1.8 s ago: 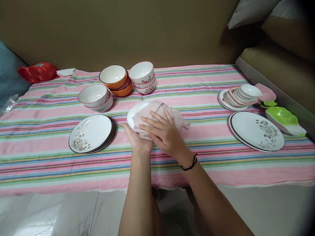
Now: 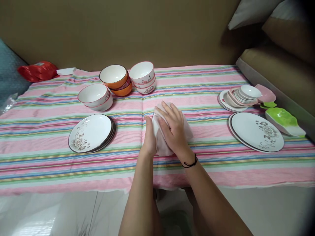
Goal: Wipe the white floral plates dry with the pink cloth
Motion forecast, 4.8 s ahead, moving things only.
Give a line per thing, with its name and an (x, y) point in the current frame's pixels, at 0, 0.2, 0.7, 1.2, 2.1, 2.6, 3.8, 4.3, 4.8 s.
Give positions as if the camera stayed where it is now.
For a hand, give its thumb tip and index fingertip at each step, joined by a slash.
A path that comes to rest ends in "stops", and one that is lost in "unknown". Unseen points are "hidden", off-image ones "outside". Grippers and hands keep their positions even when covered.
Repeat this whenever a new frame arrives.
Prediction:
white floral plate: (164, 130) (168, 130) (166, 132) (168, 133) hidden hidden (150, 114) (155, 116) (169, 121)
pink cloth: (170, 131) (173, 133) (171, 135) (173, 138) (171, 143) (173, 140) (173, 141) (177, 132) (180, 136)
left hand: (145, 114)/(162, 109) (155, 116)/(166, 112) (150, 115)/(168, 112) (154, 116)/(170, 114) (156, 117)/(176, 117) (167, 121)/(180, 124) (125, 118)/(141, 101) (139, 116)/(159, 105) (166, 118)/(177, 113)
right hand: (160, 119)/(155, 108) (173, 112)/(166, 104) (156, 122)/(150, 118) (164, 116)/(159, 115) (160, 120)/(156, 121) (172, 111)/(171, 122) (173, 113)/(169, 106) (156, 122)/(155, 106) (168, 117)/(174, 98)

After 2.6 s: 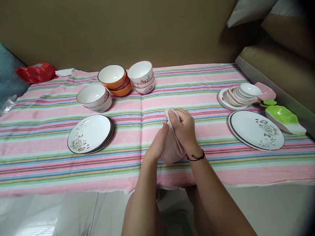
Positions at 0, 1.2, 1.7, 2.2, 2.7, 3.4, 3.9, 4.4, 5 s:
white floral plate: hidden (149, 115) (154, 116) (168, 120) (164, 120) (159, 124) (161, 127) (169, 128) (170, 129)
pink cloth: (173, 140) (173, 141) (176, 132) (179, 136) (176, 135) (176, 132) (174, 131) (175, 132) (173, 135)
left hand: (167, 121)/(180, 124) (124, 119)/(140, 101) (138, 116)/(158, 105) (165, 118)/(176, 113) (153, 117)/(168, 112) (144, 116)/(162, 107) (142, 117)/(161, 107) (155, 116)/(172, 111) (159, 117)/(175, 115)
right hand: (171, 111)/(170, 122) (172, 112)/(168, 106) (155, 122)/(154, 106) (167, 117)/(173, 98) (166, 116)/(165, 117) (160, 119)/(153, 109) (156, 124)/(146, 115) (164, 117)/(159, 107) (171, 112)/(170, 110)

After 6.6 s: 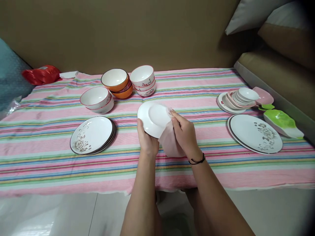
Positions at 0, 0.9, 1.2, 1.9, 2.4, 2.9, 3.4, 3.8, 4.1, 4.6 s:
white floral plate: (155, 120) (163, 123) (152, 118) (167, 119) (175, 117) (168, 117) (159, 122) (160, 122) (156, 122) (174, 119)
pink cloth: (171, 138) (171, 135) (162, 125) (169, 144) (171, 141) (174, 139) (174, 144) (181, 143) (185, 140) (185, 140)
left hand: (138, 117)/(153, 108) (172, 126)/(163, 117) (155, 119)/(150, 114) (169, 122)/(178, 120) (162, 119)/(159, 127) (152, 121)/(152, 123) (146, 119)/(146, 119) (144, 116)/(147, 119) (140, 116)/(144, 120) (153, 117)/(158, 127)
right hand: (174, 118)/(169, 110) (172, 117)/(171, 105) (174, 117)/(171, 111) (172, 120)/(157, 112) unknown

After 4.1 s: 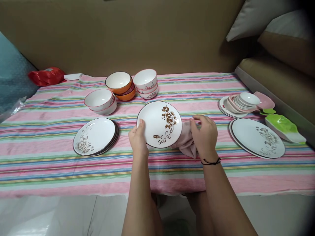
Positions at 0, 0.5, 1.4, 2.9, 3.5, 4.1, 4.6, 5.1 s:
white floral plate: (159, 125) (177, 122) (258, 124) (267, 135) (262, 134) (252, 132) (256, 135) (256, 135)
left hand: (143, 119)/(147, 122) (157, 119)/(161, 130) (150, 118)/(153, 120) (164, 142)/(165, 139) (163, 140)/(165, 139) (163, 143)/(164, 138) (165, 154)/(163, 141) outside/(165, 210)
right hand: (192, 119)/(192, 120) (190, 116)/(187, 120) (258, 134)/(263, 133) (279, 141)/(277, 143) (268, 144)/(269, 142) (258, 142)/(256, 141) (207, 207)/(199, 184) outside/(200, 221)

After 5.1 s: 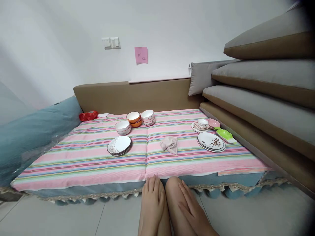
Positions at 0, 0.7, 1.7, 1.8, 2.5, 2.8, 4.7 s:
left hand: (159, 191)/(160, 178) outside/(144, 213) unknown
right hand: (180, 202)/(179, 184) (196, 232)/(195, 206) outside outside (180, 207)/(177, 185) (186, 222)/(181, 197) (188, 190)/(184, 180)

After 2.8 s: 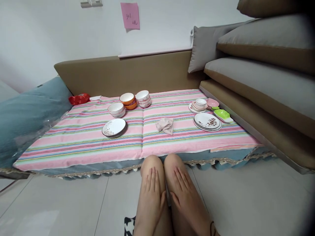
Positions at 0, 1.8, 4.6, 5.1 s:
left hand: (160, 190)/(159, 172) (161, 167)/(159, 156) (114, 132)/(105, 136) (108, 138)/(102, 139)
right hand: (175, 190)/(172, 171) (179, 165)/(176, 157) unknown

